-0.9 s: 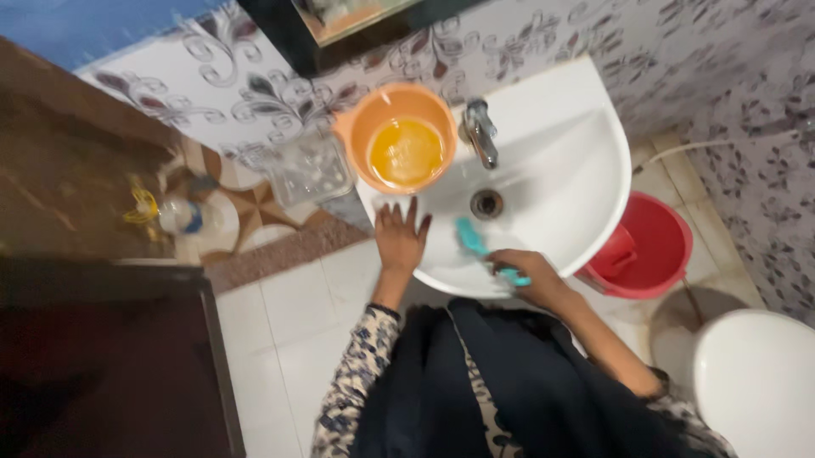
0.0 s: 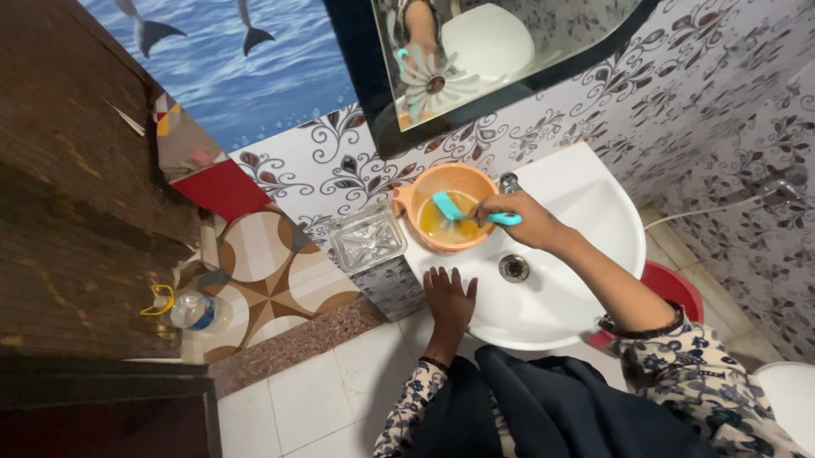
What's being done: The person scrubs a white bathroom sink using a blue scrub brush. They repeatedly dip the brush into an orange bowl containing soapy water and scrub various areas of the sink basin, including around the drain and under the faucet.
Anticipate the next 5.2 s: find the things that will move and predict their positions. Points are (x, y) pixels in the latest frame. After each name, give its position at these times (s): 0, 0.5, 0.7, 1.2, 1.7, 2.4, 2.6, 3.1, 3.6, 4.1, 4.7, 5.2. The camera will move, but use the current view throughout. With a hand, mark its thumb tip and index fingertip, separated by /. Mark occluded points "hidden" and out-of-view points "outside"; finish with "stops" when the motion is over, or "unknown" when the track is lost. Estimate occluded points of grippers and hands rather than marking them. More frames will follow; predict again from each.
turquoise scrub brush: (474, 214) (503, 209) (585, 188) (590, 228) (637, 205) (589, 231) (622, 180) (596, 187) (584, 217) (597, 204) (619, 228) (611, 266)
left hand: (473, 280)/(453, 269) (470, 283)/(453, 269) (472, 286)/(455, 270) (524, 287)/(512, 267) (520, 293)/(504, 276) (521, 295)/(508, 280) (522, 296)/(510, 280) (521, 296)/(507, 282) (520, 295)/(508, 282) (521, 289)/(508, 275) (521, 294)/(512, 279) (525, 298)/(520, 279)
right hand: (493, 217)/(484, 220) (523, 216)/(519, 220) (612, 210)/(608, 214) (624, 261)/(609, 256) (639, 245)/(632, 240) (618, 264)/(605, 257) (629, 213)/(620, 209) (606, 216)/(596, 210) (615, 244)/(605, 238) (615, 231)/(605, 226) (632, 274)/(616, 244) (637, 283)/(622, 278)

